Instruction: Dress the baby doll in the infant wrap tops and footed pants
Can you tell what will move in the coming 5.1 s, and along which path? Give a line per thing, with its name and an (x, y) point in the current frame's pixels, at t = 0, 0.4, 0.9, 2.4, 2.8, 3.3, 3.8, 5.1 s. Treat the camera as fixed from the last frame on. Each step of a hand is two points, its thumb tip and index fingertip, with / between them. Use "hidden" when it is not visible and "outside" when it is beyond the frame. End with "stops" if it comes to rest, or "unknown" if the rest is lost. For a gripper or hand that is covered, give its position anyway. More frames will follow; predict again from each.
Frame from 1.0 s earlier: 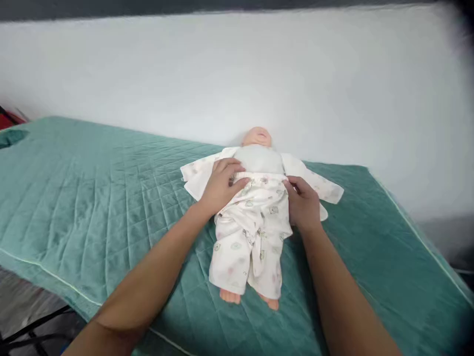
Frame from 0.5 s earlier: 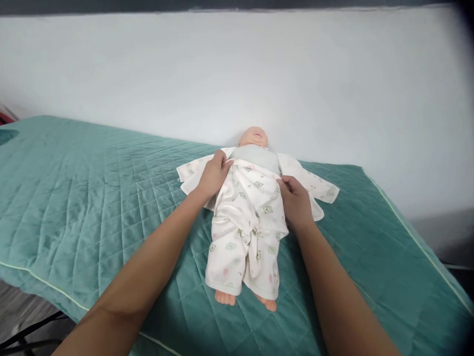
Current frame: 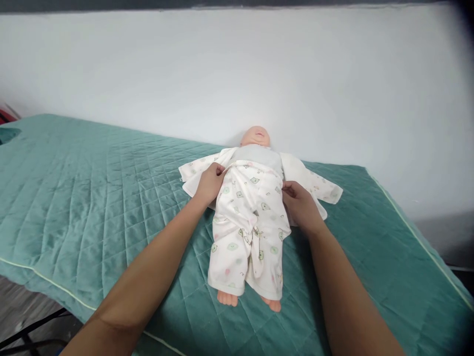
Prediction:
left hand: (228, 169)/(225, 173) (227, 170)/(226, 183) (227, 179)/(229, 182) (238, 185)/(241, 182) (230, 181)/(233, 184) (245, 175)/(246, 171) (244, 172)/(254, 173) unknown
right hand: (276, 187)/(276, 188) (286, 179)/(283, 187) (276, 188)/(277, 188) (273, 194)/(276, 188) (280, 188)/(278, 188) (277, 185)/(274, 184) (273, 184)/(275, 179) (273, 177)/(273, 176)

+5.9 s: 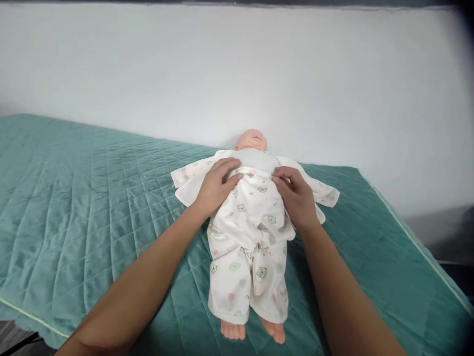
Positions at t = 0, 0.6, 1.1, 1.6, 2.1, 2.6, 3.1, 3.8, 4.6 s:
white printed baby pants: (250, 241) (249, 245) (249, 245) (253, 237) (253, 237) (254, 235) (253, 234) (253, 234) (250, 230)
left hand: (241, 174)/(245, 167) (243, 177)/(245, 179) (249, 176)/(248, 178) (239, 153)/(236, 157) (235, 153)/(233, 157) (236, 158)/(237, 160) (238, 156)/(237, 159) (230, 154)/(228, 157) (231, 163)/(228, 170)
right hand: (276, 179)/(276, 178) (264, 189)/(273, 185) (265, 184)/(270, 187) (261, 157)/(266, 161) (264, 155)/(265, 157) (265, 165)/(267, 165) (264, 166)/(267, 168) (263, 154)/(267, 161) (277, 173)/(270, 169)

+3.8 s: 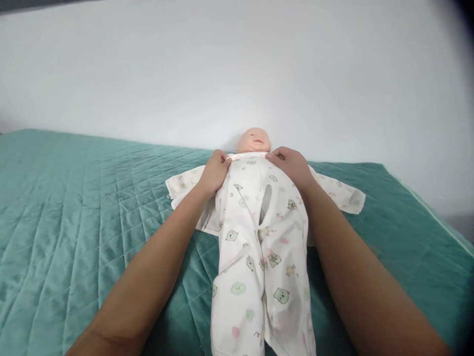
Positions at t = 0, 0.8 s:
left hand: (230, 158)/(228, 162) (231, 168)/(229, 176)
right hand: (267, 156)/(273, 163) (286, 178)/(278, 173)

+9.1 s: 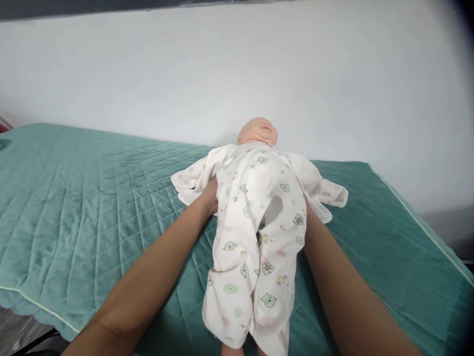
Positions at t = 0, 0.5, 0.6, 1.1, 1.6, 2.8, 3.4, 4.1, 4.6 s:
white printed baby pants: hidden (257, 243) (258, 242) (256, 237) (257, 240) (253, 225) (250, 230) (246, 243) (253, 235)

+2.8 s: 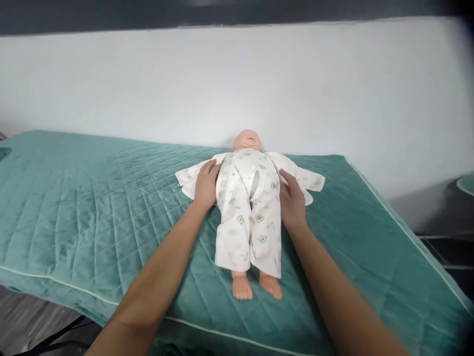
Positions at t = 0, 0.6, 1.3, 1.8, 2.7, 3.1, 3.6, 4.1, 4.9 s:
white printed baby pants: (249, 212) (246, 211) (243, 217) (249, 213) (253, 221) (253, 221) (251, 215) stops
left hand: (219, 176)/(223, 165) (220, 266)/(222, 250) (220, 287)/(223, 294) (242, 287)/(247, 272) (265, 296)/(271, 289) (220, 296)/(234, 277) (221, 280)/(226, 274) (216, 288)/(220, 288) (213, 290)/(223, 284)
right hand: (280, 181)/(279, 171) (253, 271)/(247, 263) (250, 286)/(237, 284) (270, 279)/(275, 258) (289, 290)/(286, 295) (299, 293)/(293, 287) (257, 287)/(248, 274) (258, 284)/(251, 282) (280, 283)/(273, 272)

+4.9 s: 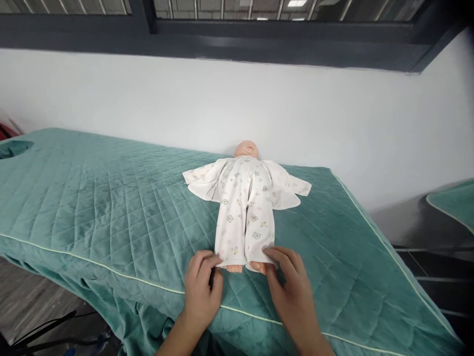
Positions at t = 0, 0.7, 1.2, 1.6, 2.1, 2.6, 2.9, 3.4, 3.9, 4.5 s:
left hand: (213, 266)/(221, 261) (214, 267)/(221, 266) (210, 219)/(215, 210) (232, 205)/(235, 192) (234, 202)/(236, 192) unknown
right hand: (268, 260)/(263, 251) (266, 278)/(261, 269) (283, 235)/(277, 224) (265, 209)/(259, 201) (257, 204)/(253, 194) (258, 217)/(251, 211) (260, 217)/(253, 210) (259, 219)/(256, 215) (266, 211)/(266, 217) (269, 209)/(269, 217)

